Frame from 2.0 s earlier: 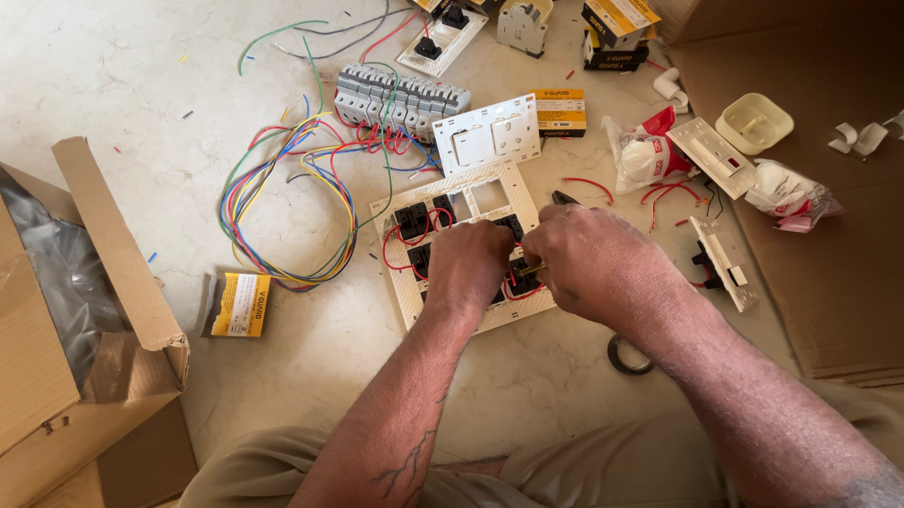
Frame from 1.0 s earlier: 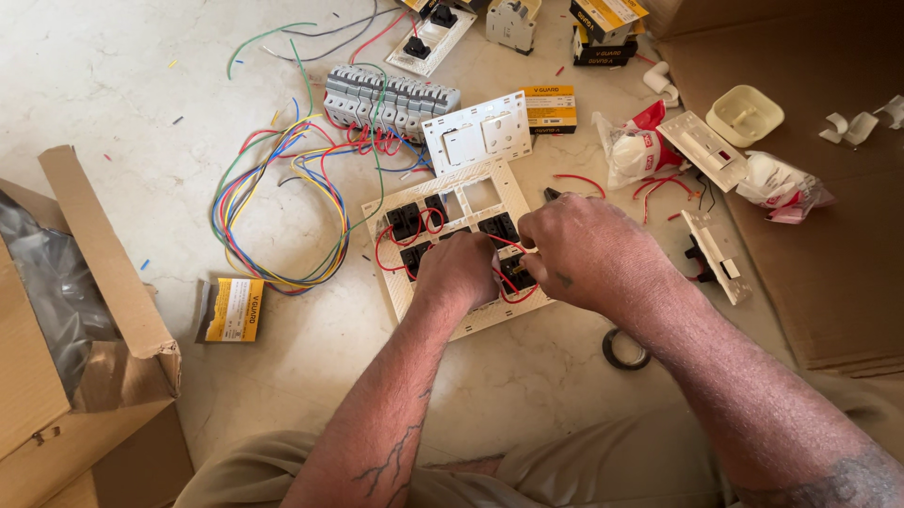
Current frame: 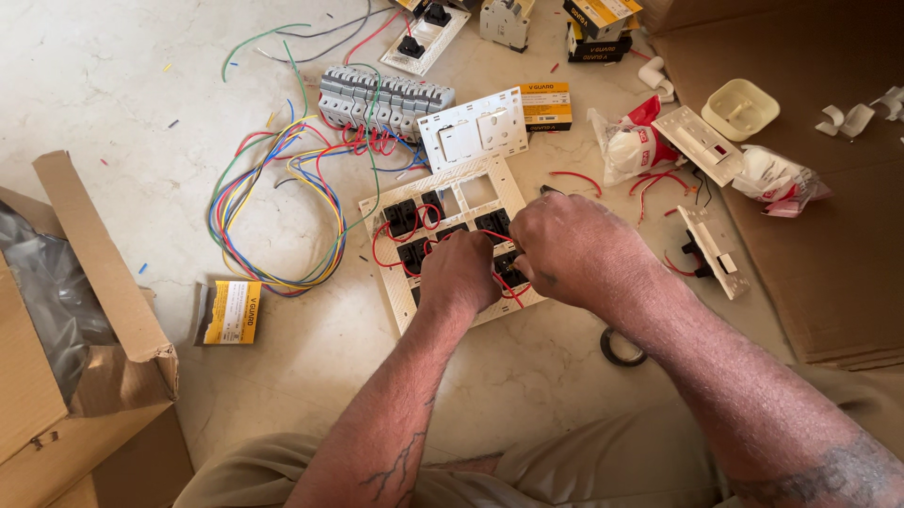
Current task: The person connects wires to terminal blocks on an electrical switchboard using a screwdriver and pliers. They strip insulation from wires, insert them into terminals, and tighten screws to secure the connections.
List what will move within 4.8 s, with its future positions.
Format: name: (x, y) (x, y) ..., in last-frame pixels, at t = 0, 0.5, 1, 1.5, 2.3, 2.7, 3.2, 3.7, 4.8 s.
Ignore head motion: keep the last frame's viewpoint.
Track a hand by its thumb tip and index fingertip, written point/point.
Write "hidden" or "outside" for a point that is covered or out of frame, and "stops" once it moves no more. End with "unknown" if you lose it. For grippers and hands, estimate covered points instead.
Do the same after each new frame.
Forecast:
left hand: (481, 281)/(479, 268) (481, 272)/(480, 274) (486, 266)/(482, 266) (487, 259)/(481, 261) (486, 273)/(486, 269) (483, 267)/(477, 266) (484, 276)/(496, 274) (484, 261)/(481, 263) (483, 266)/(486, 267)

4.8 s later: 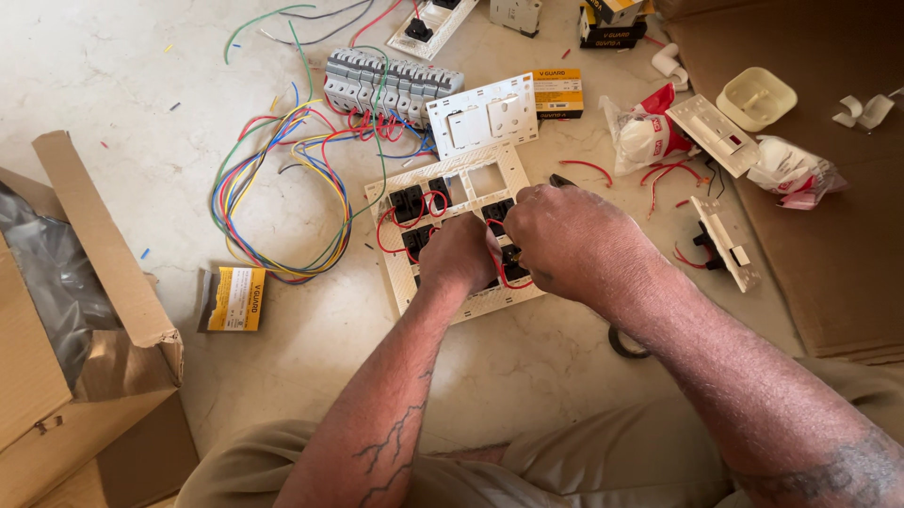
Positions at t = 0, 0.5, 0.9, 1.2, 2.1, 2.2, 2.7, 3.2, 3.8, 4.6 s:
red jumper wire: (499, 268) (505, 278) (504, 278) (496, 272) (494, 274) (497, 278) (496, 267) (495, 270) (508, 282) (511, 284)
right hand: (539, 245)/(537, 239) (530, 248)/(551, 223) (539, 249)/(544, 231) (543, 249)/(542, 237) (540, 253)/(534, 242) (541, 253)/(532, 243) (532, 235)/(541, 223) (535, 241)/(540, 227) (535, 246)/(543, 233) (545, 238)/(551, 224)

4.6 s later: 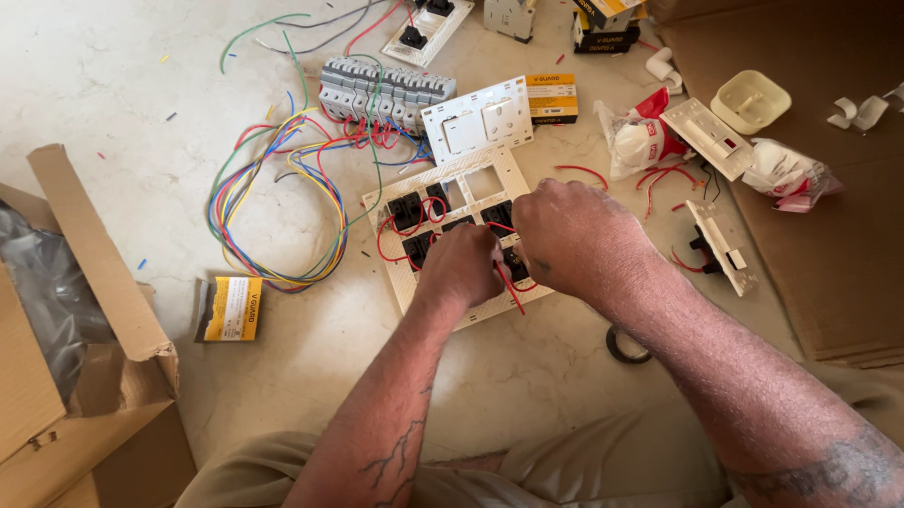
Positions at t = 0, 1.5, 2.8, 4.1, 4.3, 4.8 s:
red jumper wire: (510, 289) (509, 282) (533, 266) stops
left hand: (490, 265)/(490, 266) (497, 270)/(506, 263) (512, 259)/(523, 254) stops
right hand: (543, 243)/(549, 229) (558, 246)/(556, 235) (561, 234)/(562, 226) (535, 248)/(560, 229) (546, 253)/(571, 233) (546, 238)/(530, 223)

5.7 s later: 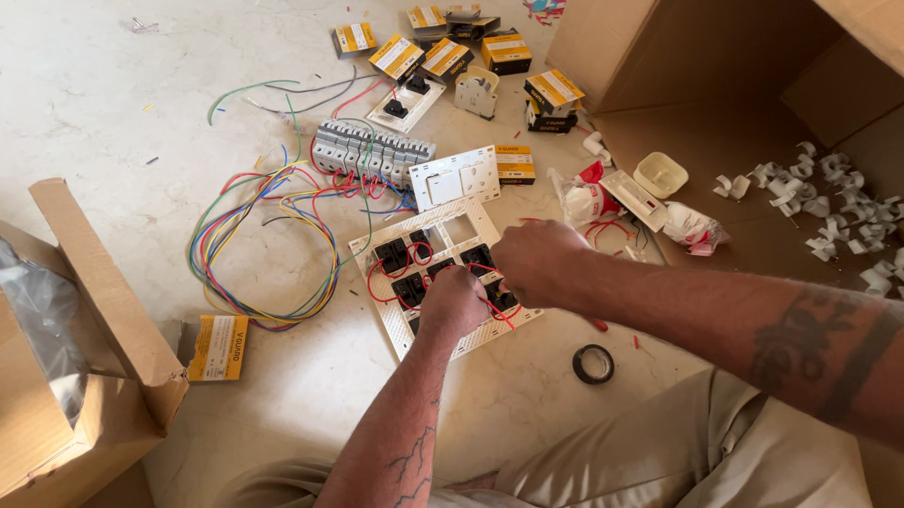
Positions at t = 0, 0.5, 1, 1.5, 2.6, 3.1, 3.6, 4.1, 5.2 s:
right hand: (518, 290)/(528, 277) (513, 287)/(530, 274) (522, 290)/(525, 277) (526, 291)/(534, 273) (538, 286)/(539, 271) (546, 290)/(547, 281) (542, 298)/(547, 294) (527, 290)/(527, 278) (549, 296)/(551, 291)

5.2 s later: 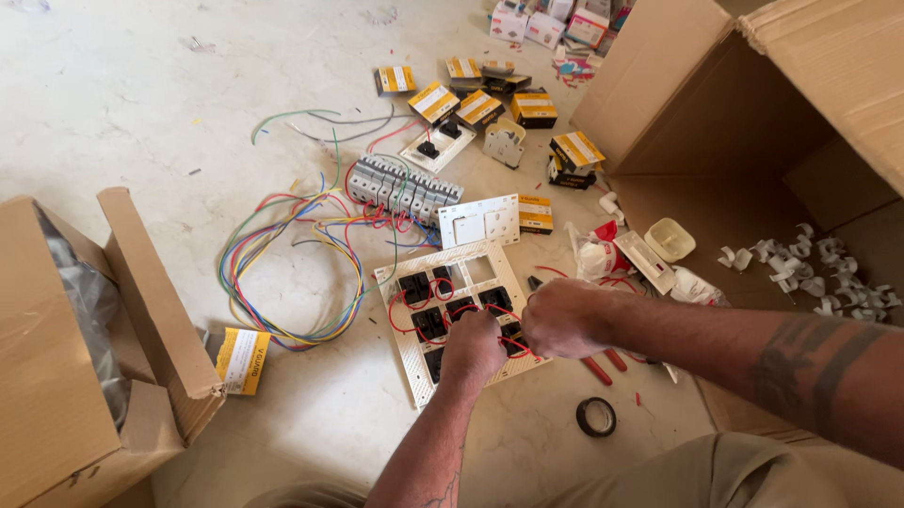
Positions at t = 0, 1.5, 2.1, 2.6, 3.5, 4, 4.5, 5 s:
red-handled pliers: (596, 360) (596, 360) (596, 360) (596, 360) (596, 360) (579, 292) (567, 313) (553, 309)
red jumper wire: (516, 344) (515, 348) (511, 347) (517, 347) (495, 325) (490, 299) (488, 296) hidden
left hand: (495, 344)/(495, 338) (493, 344)/(494, 338) (493, 348)/(491, 344) (494, 346)/(497, 343) (490, 335)/(481, 326) (492, 304)/(489, 307) stops
right hand: (553, 341)/(555, 336) (546, 347)/(545, 334) (553, 343)/(544, 347) (547, 329)/(545, 326) (556, 345)/(572, 319) (551, 298)/(550, 323) (536, 352)/(527, 351) (532, 347)/(544, 358)

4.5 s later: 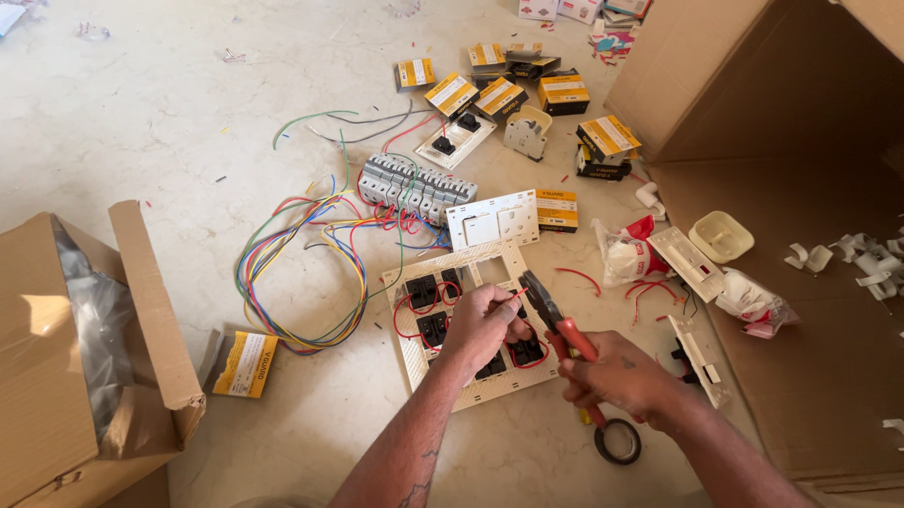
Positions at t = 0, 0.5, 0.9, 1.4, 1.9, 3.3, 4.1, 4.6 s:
red-handled pliers: (562, 332) (547, 326) (546, 323) (549, 326) (555, 329) (616, 359) (616, 359) hidden
red jumper wire: (513, 298) hidden hidden hidden hidden (517, 326) stops
short red wire piece: (581, 275) (581, 275) (581, 275) (581, 275) (581, 275) (581, 275) (536, 275) (501, 308)
left hand: (514, 301)/(518, 308) (512, 304)/(513, 309) (515, 307)/(516, 310) (518, 304)/(520, 323) (547, 329)/(506, 334) (519, 316)/(503, 313) (523, 277)/(516, 267) (478, 317)/(473, 324)
right hand: (562, 361)/(554, 358) (559, 355)/(573, 367) (557, 354)/(575, 362) (558, 357)/(574, 365) (563, 356)/(581, 383) (586, 295)/(608, 298) (546, 282)/(551, 271) (524, 314)/(527, 298)

